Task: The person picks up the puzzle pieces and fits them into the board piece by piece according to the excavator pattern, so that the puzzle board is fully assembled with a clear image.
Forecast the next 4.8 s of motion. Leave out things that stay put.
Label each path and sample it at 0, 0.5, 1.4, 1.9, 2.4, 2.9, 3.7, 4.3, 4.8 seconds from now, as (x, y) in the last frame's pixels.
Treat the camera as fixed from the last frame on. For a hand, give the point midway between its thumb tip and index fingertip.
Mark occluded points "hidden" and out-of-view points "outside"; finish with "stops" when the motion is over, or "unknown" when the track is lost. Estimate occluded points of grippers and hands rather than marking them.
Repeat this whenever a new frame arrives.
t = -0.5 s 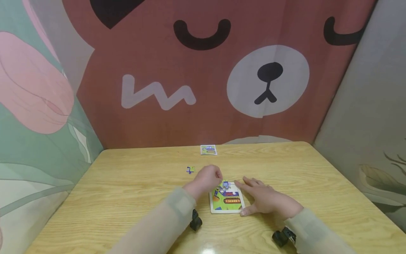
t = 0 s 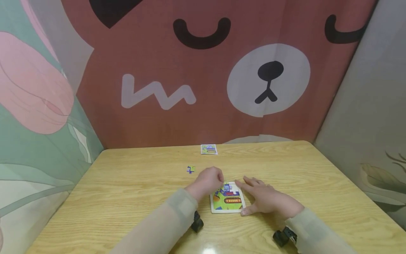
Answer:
green and blue puzzle piece: (190, 169) (190, 169) (190, 169) (192, 171) (199, 177) (223, 178) (235, 187) stops
left hand: (225, 184) (225, 187) (192, 169) (194, 173) (198, 173) (222, 174) (234, 184) stops

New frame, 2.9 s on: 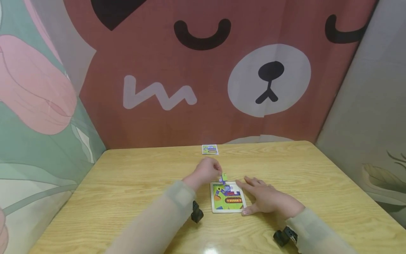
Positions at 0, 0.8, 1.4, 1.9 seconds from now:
green and blue puzzle piece: (223, 178) (235, 187) stops
left hand: (223, 174) (234, 184) stops

